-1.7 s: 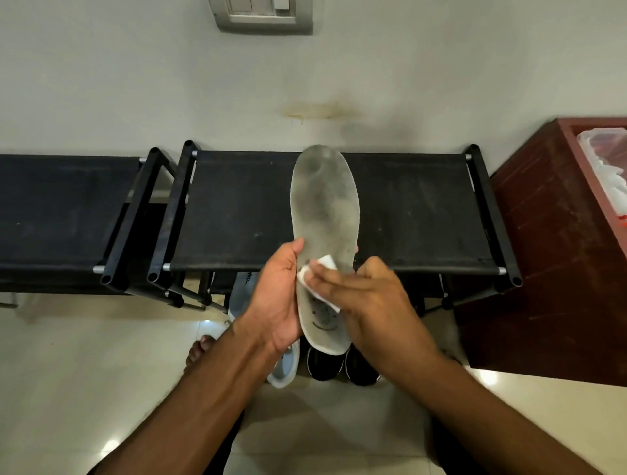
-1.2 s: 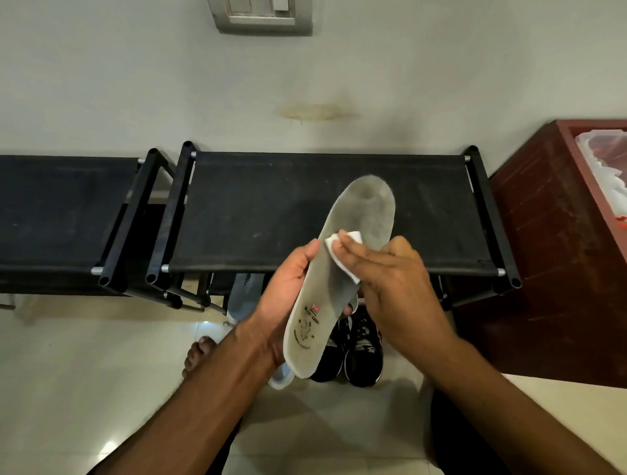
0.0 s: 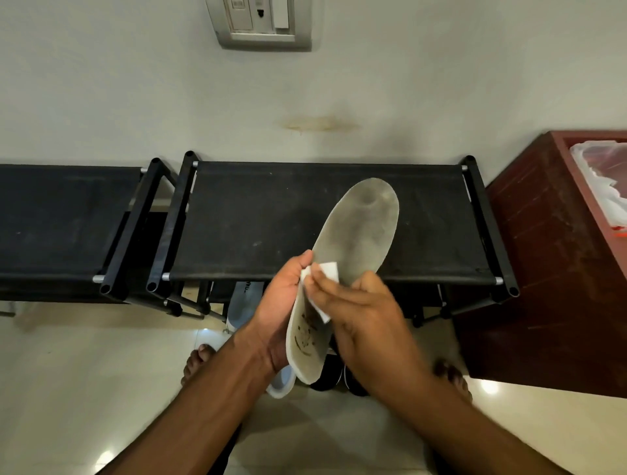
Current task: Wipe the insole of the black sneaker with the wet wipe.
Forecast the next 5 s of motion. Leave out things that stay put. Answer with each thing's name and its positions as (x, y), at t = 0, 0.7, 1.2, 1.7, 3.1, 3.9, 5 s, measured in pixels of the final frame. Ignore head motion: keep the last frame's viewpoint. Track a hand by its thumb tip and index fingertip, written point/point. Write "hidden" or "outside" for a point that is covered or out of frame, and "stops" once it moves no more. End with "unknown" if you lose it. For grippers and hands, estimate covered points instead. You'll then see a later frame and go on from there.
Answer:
grey insole: (341, 272) (322, 260) (330, 249) (321, 241) (311, 231) (311, 235) (323, 244)
white wet wipe: (321, 284) (311, 293) (319, 289) (307, 304) (307, 308) (305, 308) (310, 300)
left hand: (318, 251)/(356, 268) (309, 246)/(349, 262) (311, 247)/(346, 255) (304, 244)/(338, 252) (294, 233)/(333, 239) (295, 235)/(333, 240) (303, 242)/(342, 253)
right hand: (328, 303)/(309, 274) (325, 308)/(302, 274) (324, 303)/(308, 278) (330, 318)/(299, 298) (315, 323)/(291, 298) (315, 323)/(293, 297) (314, 312)/(294, 286)

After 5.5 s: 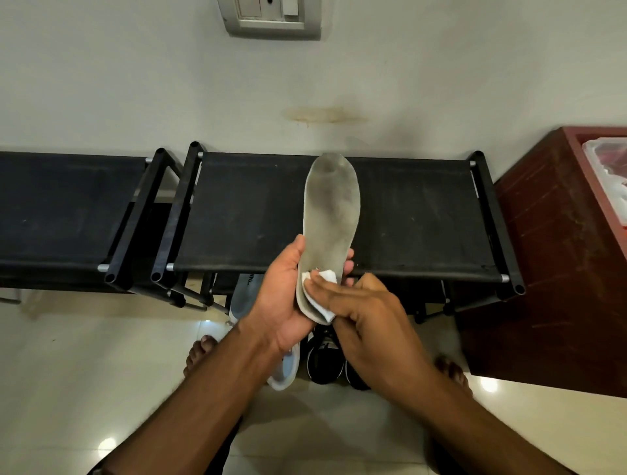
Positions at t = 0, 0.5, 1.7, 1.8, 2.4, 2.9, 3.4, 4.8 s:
grey insole: (328, 239) (340, 239) (337, 258) (324, 253) (347, 262) (361, 282) (359, 281) (321, 214)
white wet wipe: (320, 292) (349, 260) (349, 265) (319, 289) (340, 271) (365, 247) (366, 250) (331, 287)
left hand: (307, 235)/(347, 248) (319, 241)/(358, 248) (324, 241)/(357, 255) (312, 230)/(347, 250) (326, 244)/(364, 254) (345, 256)/(385, 267) (343, 252)/(386, 267) (299, 230)/(327, 226)
right hand: (320, 304)/(301, 277) (358, 279)/(339, 248) (347, 284)/(331, 256) (332, 299)/(308, 276) (345, 279)/(331, 251) (374, 266)/(356, 231) (376, 264)/(360, 231) (337, 292)/(315, 268)

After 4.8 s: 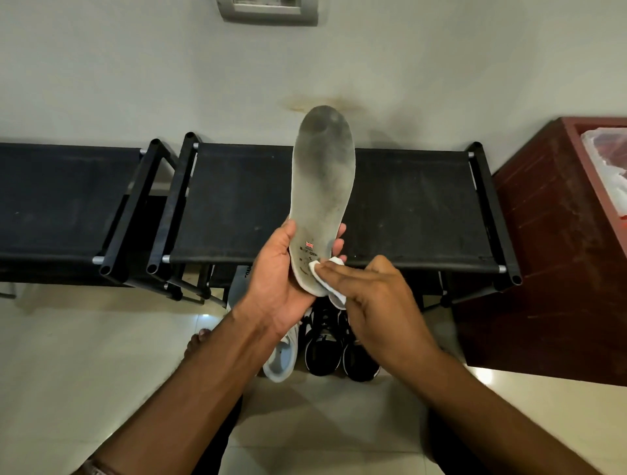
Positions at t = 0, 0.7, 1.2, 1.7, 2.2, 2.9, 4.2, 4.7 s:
grey insole: (318, 204) (316, 216) (327, 220) (344, 232) (350, 269) (348, 268) (357, 289) (339, 284)
white wet wipe: (328, 277) (309, 289) (327, 277) (362, 245) (364, 241) (357, 247) (371, 232) (346, 255)
left hand: (296, 220)/(324, 217) (294, 222)/(323, 223) (304, 231)/(332, 227) (326, 241)/(355, 240) (346, 245)/(373, 246) (348, 247)/(377, 251) (348, 241)/(385, 254) (336, 232)/(374, 251)
right hand: (334, 282)/(312, 258) (324, 299)/(301, 269) (330, 300)/(312, 264) (370, 270)/(353, 231) (379, 257)/(363, 222) (369, 263)/(353, 230) (381, 242)/(365, 212) (347, 275)/(333, 240)

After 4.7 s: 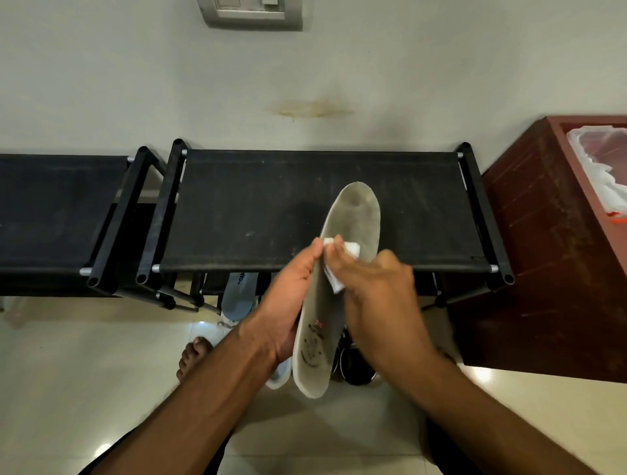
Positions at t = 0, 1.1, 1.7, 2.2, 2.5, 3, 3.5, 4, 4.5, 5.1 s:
grey insole: (332, 289) (316, 271) (328, 287) (320, 270) (336, 293) (333, 292) (319, 270) (330, 295) (329, 298) (319, 334)
white wet wipe: (338, 260) (325, 274) (355, 253) (307, 297) (362, 245) (345, 249) (307, 290) (346, 252) (371, 238) (342, 251)
left hand: (327, 237)/(367, 255) (297, 228)/(342, 243) (316, 240)/(355, 257) (303, 230)/(340, 250) (327, 242)/(363, 257) (322, 239)/(361, 255) (304, 230)/(349, 250) (327, 247)/(365, 264) (331, 249)/(370, 263) (332, 242)/(377, 258)
right hand: (340, 280)/(325, 245) (323, 284)/(313, 262) (365, 279)/(349, 236) (312, 299)/(291, 277) (361, 276)/(353, 227) (346, 272)/(326, 242) (310, 306)/(287, 275) (367, 261)/(346, 230) (378, 260)/(364, 221) (353, 266)/(333, 235)

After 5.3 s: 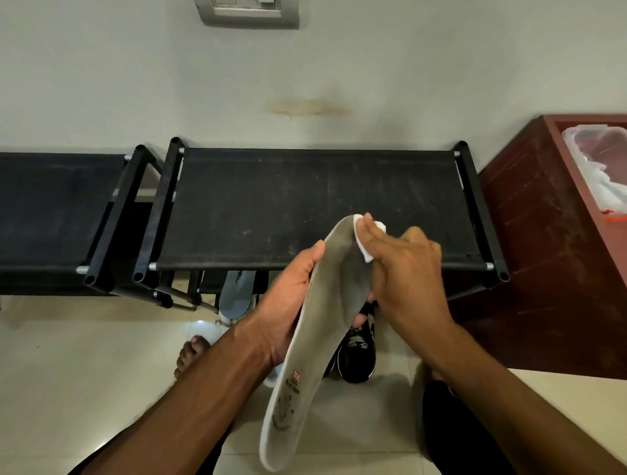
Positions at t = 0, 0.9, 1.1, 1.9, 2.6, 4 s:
grey insole: (317, 333) (311, 318) (294, 311) (304, 273) (321, 290) (299, 268)
white wet wipe: (367, 236) (345, 253) (304, 289) (310, 290) (347, 253) (289, 313)
left hand: (325, 242)/(367, 258) (300, 230)/(347, 249) (290, 224)/(337, 245) (291, 229)/(329, 237) (308, 243)/(348, 250) (282, 225)/(322, 234)
right hand: (369, 259)/(356, 216) (339, 281)/(325, 245) (318, 295)/(302, 266) (314, 303)/(292, 274) (358, 275)/(339, 237) (297, 329)/(274, 298)

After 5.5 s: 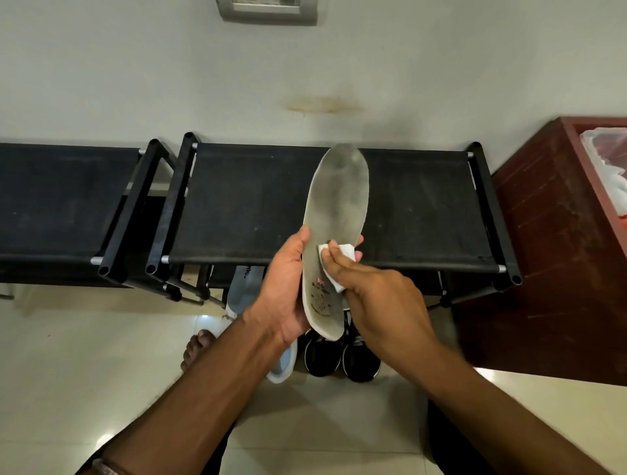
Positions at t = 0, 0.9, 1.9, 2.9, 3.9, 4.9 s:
grey insole: (331, 239) (298, 224) (328, 237) (333, 263) (400, 397) (408, 328)
white wet wipe: (337, 262) (316, 293) (320, 268) (388, 281) (440, 392) (431, 325)
left hand: (306, 226)/(349, 230) (276, 215)/(313, 213) (304, 227)/(344, 237) (320, 268)/(331, 257) (380, 392)/(403, 387) (393, 324)/(394, 314)
right hand: (339, 286)/(312, 250) (326, 320)/(298, 281) (328, 284)/(303, 249) (396, 278)/(387, 260) (448, 383)/(435, 381) (443, 323)/(431, 323)

